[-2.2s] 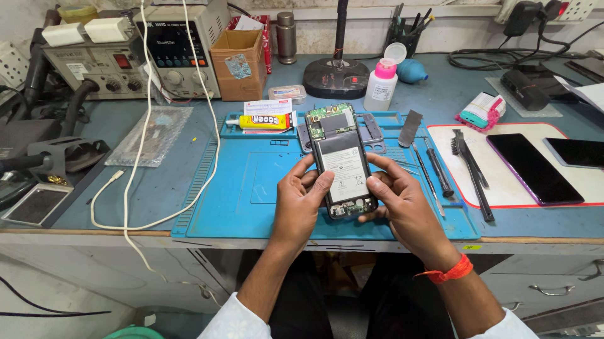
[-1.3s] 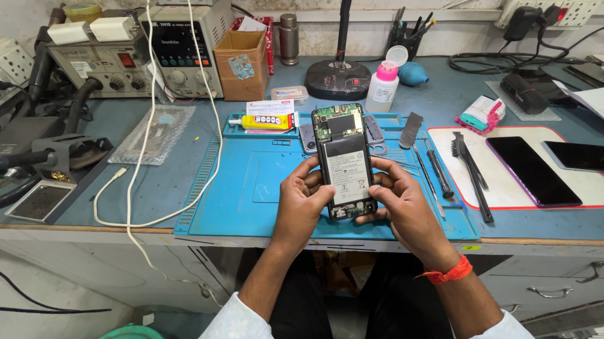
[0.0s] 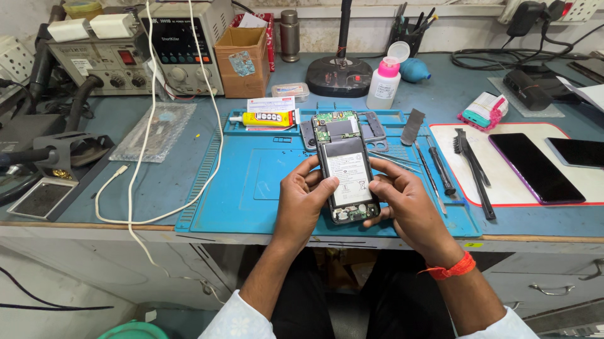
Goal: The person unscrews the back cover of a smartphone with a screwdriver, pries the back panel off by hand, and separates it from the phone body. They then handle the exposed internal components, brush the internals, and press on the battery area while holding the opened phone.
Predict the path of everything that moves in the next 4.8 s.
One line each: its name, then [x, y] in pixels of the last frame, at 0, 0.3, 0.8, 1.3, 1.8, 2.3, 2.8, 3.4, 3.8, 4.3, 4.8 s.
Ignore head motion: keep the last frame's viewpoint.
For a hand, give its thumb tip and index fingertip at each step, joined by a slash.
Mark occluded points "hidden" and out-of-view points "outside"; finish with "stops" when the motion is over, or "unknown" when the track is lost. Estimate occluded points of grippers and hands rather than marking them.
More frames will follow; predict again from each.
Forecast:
left hand: [336, 179]/[338, 157] [331, 179]/[336, 155] [329, 178]/[332, 152] [342, 178]/[331, 146] [333, 175]/[329, 150] [340, 178]/[332, 147] stops
right hand: [372, 183]/[359, 161] [372, 187]/[359, 159] [368, 182]/[360, 159] [367, 181]/[361, 157] [360, 190]/[360, 156] [369, 165]/[370, 137] [376, 155]/[366, 135] [371, 149]/[364, 134] [371, 152]/[363, 137] [368, 144]/[366, 136] [371, 148]/[368, 135]

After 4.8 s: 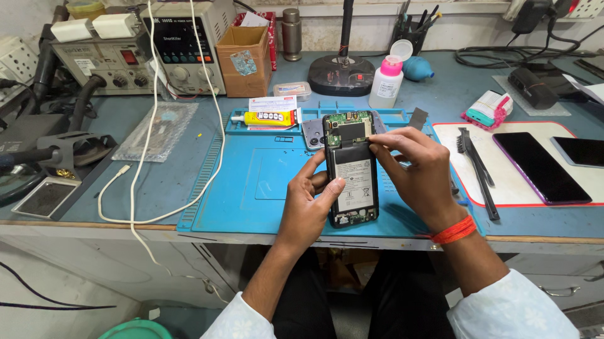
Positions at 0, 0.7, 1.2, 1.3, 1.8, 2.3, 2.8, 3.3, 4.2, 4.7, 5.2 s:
right hand: [373, 147]/[371, 134] [372, 147]/[378, 143] [373, 152]/[379, 144] [373, 153]/[379, 146] [374, 157]/[382, 143] [367, 160]/[367, 138] [361, 122]/[365, 117] [362, 121]/[366, 118] [358, 153]/[361, 105] [356, 157]/[348, 120] [358, 159]/[344, 128]

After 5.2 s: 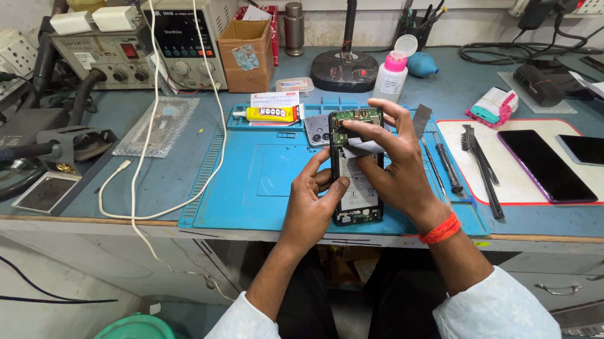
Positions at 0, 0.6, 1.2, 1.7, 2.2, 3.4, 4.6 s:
right hand: [360, 156]/[347, 124] [359, 158]/[356, 122] [359, 158]/[355, 114] [362, 156]/[357, 112] [363, 158]/[356, 113] [348, 165]/[334, 141] [357, 163]/[370, 123]

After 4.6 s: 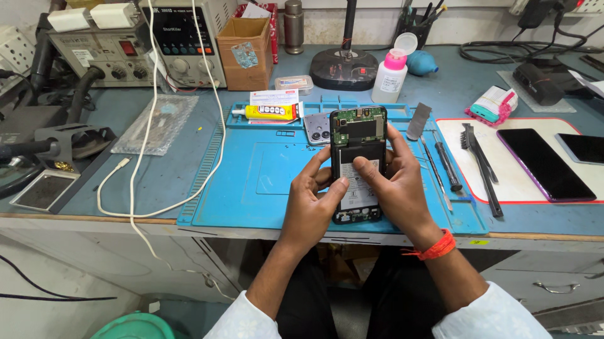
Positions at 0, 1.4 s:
left hand: [347, 180]/[340, 143] [335, 139]/[340, 133]

